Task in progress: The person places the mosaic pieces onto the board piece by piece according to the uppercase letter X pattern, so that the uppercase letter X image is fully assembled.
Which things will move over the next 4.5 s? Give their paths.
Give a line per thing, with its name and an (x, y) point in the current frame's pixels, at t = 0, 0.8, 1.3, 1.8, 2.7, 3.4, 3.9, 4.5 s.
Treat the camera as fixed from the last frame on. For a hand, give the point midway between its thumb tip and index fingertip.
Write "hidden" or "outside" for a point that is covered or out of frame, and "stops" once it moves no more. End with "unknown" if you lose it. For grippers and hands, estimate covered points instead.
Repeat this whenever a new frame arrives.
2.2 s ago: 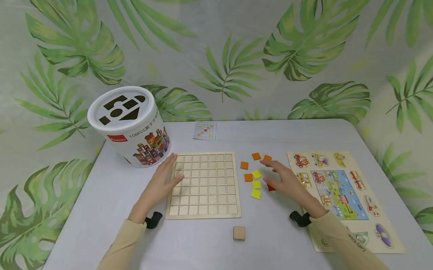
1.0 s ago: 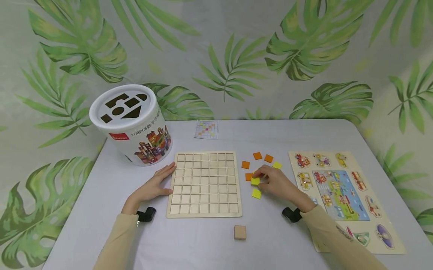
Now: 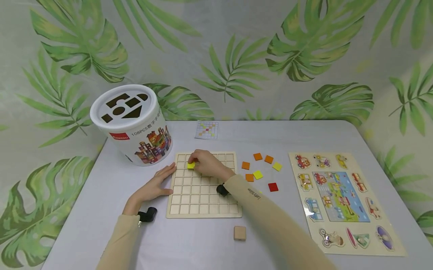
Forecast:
orange square tile: (246, 166) (246, 166) (246, 166) (246, 165) (222, 163) stops
right hand: (196, 164) (206, 160) (252, 161) (249, 167) (226, 163) (230, 161) (260, 175) (257, 173)

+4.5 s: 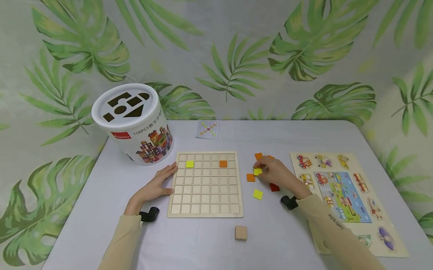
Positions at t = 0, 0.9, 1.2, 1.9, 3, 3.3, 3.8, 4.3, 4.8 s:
yellow square tile: (258, 172) (198, 172) stops
orange square tile: (251, 178) (251, 178) (251, 178) (251, 178) (219, 171) (215, 171) stops
right hand: (258, 172) (200, 172) (200, 172) (252, 172) (222, 171) (218, 171) (225, 168) (269, 178) (273, 185)

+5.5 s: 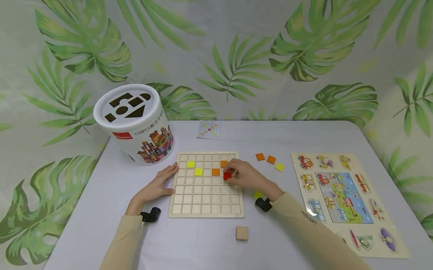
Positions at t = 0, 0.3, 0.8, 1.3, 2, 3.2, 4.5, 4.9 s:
red square tile: (227, 175) (212, 177) (207, 179) stops
orange square tile: (260, 157) (260, 157) (260, 157) (260, 157) (260, 157) (198, 188) stops
right hand: (228, 177) (213, 178) (208, 180) (239, 163) (263, 157) (201, 188) (268, 164) (280, 168)

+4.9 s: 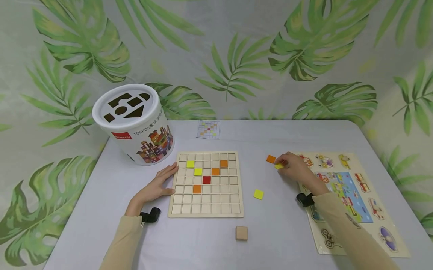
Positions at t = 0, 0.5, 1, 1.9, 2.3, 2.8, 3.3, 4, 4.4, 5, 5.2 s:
yellow square tile: (279, 166) (266, 167) (222, 186) (215, 189) stops
orange square tile: (271, 159) (271, 159) (271, 159) (271, 159) (271, 159) (270, 160) (239, 169) (188, 198) stops
right hand: (279, 167) (267, 169) (224, 186) (223, 185) (264, 159) (272, 160) (241, 169) (191, 198) (190, 197) (242, 184) (256, 189)

